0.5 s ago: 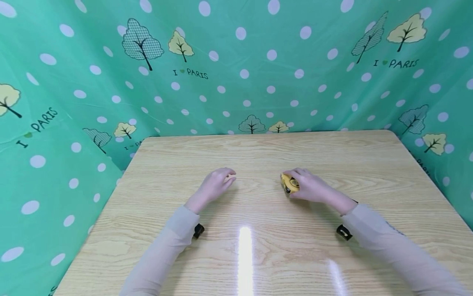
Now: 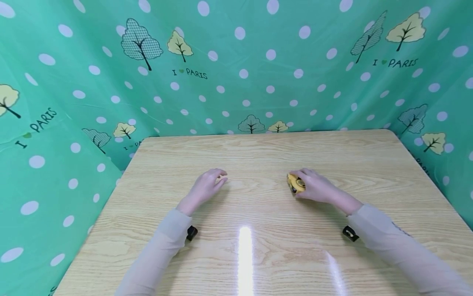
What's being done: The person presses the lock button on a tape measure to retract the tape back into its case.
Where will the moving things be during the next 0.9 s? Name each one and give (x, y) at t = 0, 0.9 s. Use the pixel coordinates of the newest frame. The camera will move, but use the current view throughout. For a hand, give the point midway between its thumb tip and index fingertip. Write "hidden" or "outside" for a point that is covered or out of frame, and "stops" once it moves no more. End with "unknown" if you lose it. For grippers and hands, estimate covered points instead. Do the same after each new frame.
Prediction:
left hand: (224, 178) (212, 177)

